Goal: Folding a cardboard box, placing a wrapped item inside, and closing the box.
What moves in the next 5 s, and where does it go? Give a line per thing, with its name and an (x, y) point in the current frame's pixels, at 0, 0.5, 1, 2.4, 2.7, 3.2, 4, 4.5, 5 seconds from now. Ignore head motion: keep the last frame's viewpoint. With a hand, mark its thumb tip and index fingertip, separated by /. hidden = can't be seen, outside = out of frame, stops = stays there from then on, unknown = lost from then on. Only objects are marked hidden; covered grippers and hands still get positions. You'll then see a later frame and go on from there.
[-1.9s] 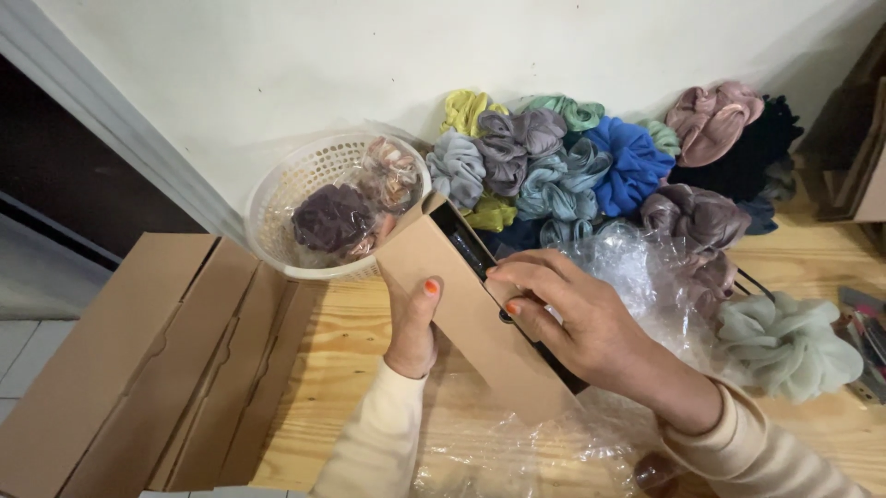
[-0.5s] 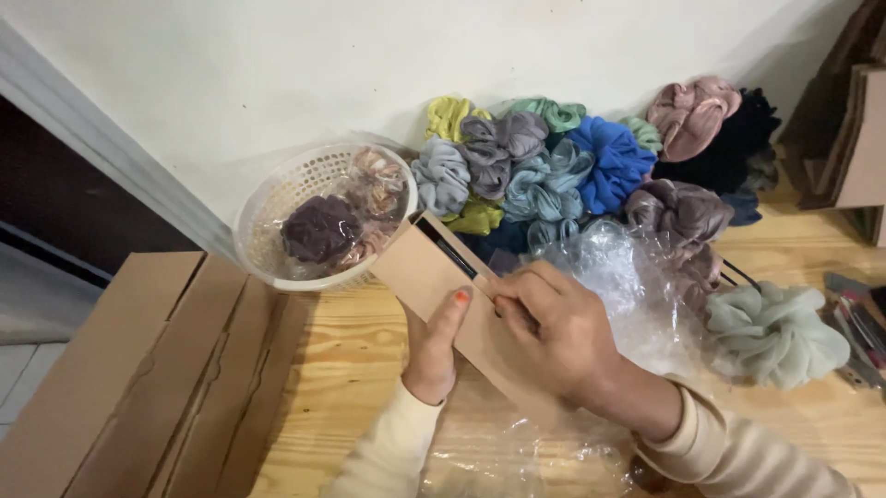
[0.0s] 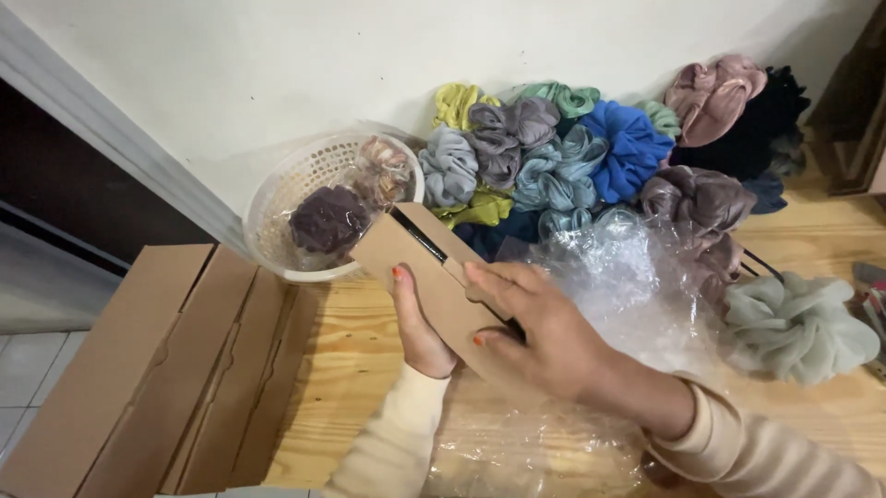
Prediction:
brown cardboard mailer box: (446, 293) (451, 268) (525, 300) (559, 309) (555, 310) (553, 309) (560, 313) (567, 316) (568, 316)
black plastic-wrapped item: (422, 238) (429, 229) hidden hidden hidden (543, 342) (529, 335) (556, 348) (563, 346)
left hand: (395, 274)/(433, 245) (380, 274)/(422, 236) (461, 296)/(453, 255) (509, 364)/(507, 277) (511, 364)/(505, 274) (484, 348)/(457, 240) (481, 378)/(466, 341) (545, 391)/(524, 332) (549, 389)/(529, 329)
right hand: (479, 337)/(469, 267) (525, 345)/(482, 245) (561, 346)/(512, 326) (573, 346)/(557, 340) (563, 345)/(557, 334) (650, 337)/(663, 326) (565, 375)/(558, 332) (578, 383)/(578, 327) (599, 372)/(604, 328)

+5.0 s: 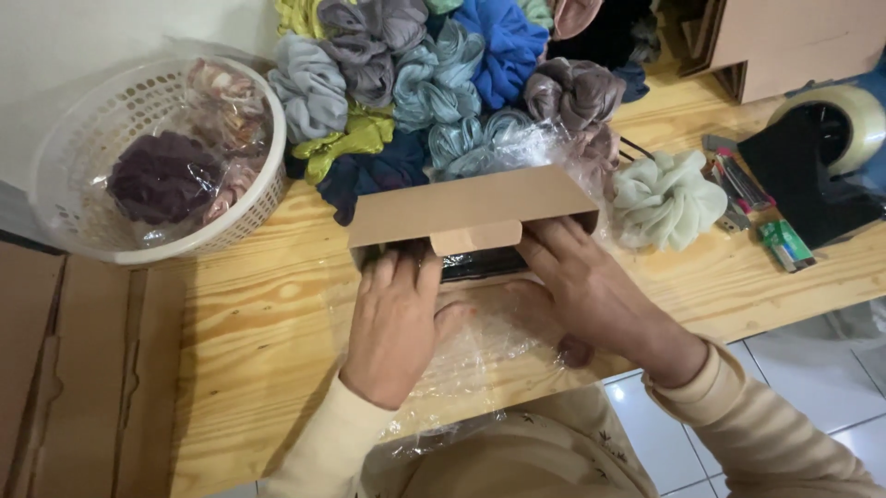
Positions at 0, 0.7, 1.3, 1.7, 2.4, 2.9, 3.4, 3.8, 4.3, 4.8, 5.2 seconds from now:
brown cardboard mailer box: (473, 231) (463, 230) (463, 225) (457, 231) (454, 237) (456, 235) (458, 235) (457, 235) (457, 231) stops
black plastic-wrapped item: (473, 263) (473, 260) (468, 256) (475, 250) hidden hidden hidden (403, 274) (403, 274) hidden hidden
left hand: (468, 309)/(437, 253) (467, 299)/(456, 242) (462, 290)/(453, 244) (467, 285)/(451, 240) (428, 312)/(428, 294) (420, 310)/(427, 289) (421, 304)/(430, 287) (411, 283)/(385, 241) (410, 279)/(386, 247) stops
right hand: (512, 280)/(511, 235) (488, 297)/(505, 247) (489, 284)/(472, 238) (495, 246)/(491, 213) (490, 262)/(487, 252) (493, 259)/(486, 252) (480, 268)/(491, 263) (471, 269)/(486, 264) (459, 263)/(488, 264) (479, 266)/(483, 262) (478, 276)/(461, 260)

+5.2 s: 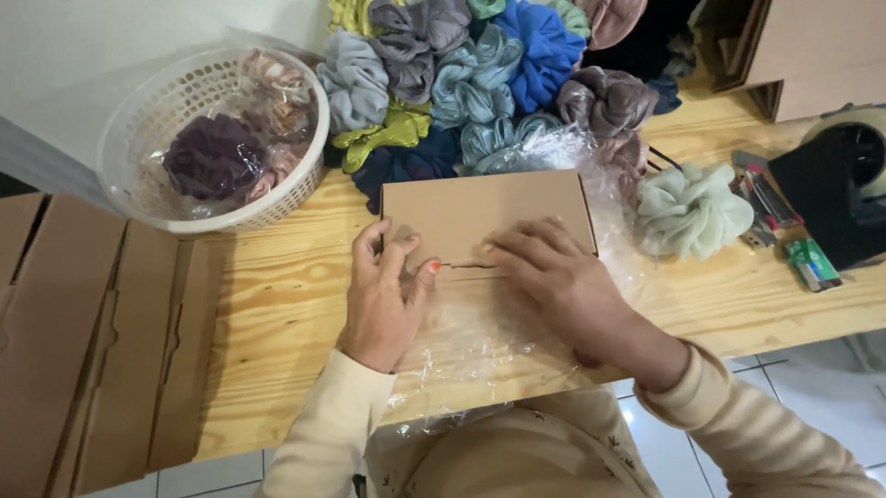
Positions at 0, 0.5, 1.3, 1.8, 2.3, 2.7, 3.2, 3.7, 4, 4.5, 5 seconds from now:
brown cardboard mailer box: (487, 225) (488, 230) (502, 222) (385, 229) (274, 359) (236, 365) (231, 362) (219, 380) (219, 380) (240, 353) (246, 309)
stack of closed cardboard boxes: (97, 346) (97, 346) (97, 346) (97, 346) (97, 346) (97, 346) (97, 346) (52, 340) (17, 353) (5, 348) (47, 339)
left hand: (435, 265)/(416, 242) (434, 264)/(414, 242) (438, 258)/(382, 208) (349, 445)/(216, 341) (273, 477)/(272, 453) outside/(227, 460) outside outside outside outside (405, 449)/(396, 395)
right hand: (501, 272)/(487, 256) (511, 287)/(487, 257) (570, 246)/(605, 241) (511, 185)/(505, 144) (314, 263)/(278, 225) (275, 269)/(256, 239) (263, 281)/(262, 230) (147, 410)/(118, 319) (139, 413)/(114, 314) (273, 401)/(226, 321) (470, 365)/(443, 303)

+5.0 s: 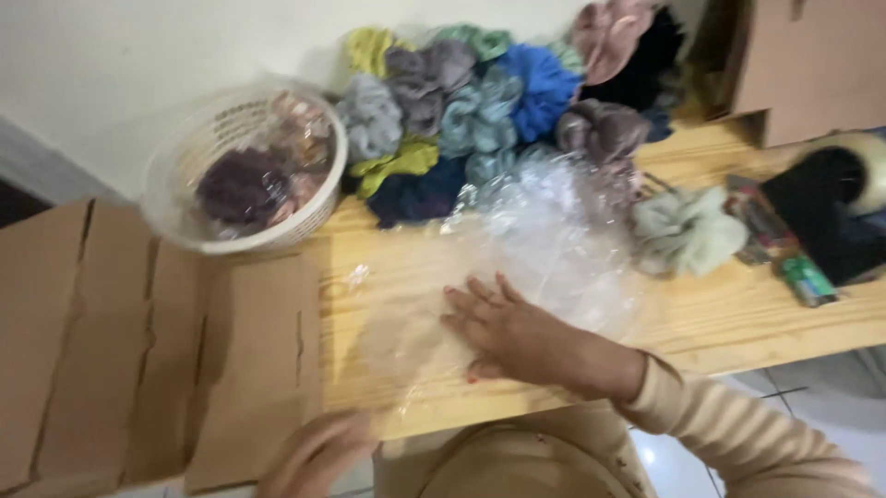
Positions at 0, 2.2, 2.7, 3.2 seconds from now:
flat cardboard box blank: (817, 69) (883, 6) outside outside
right hand: (469, 382)/(443, 323) (755, 42)/(777, 42) (862, 8)/(866, 16) outside

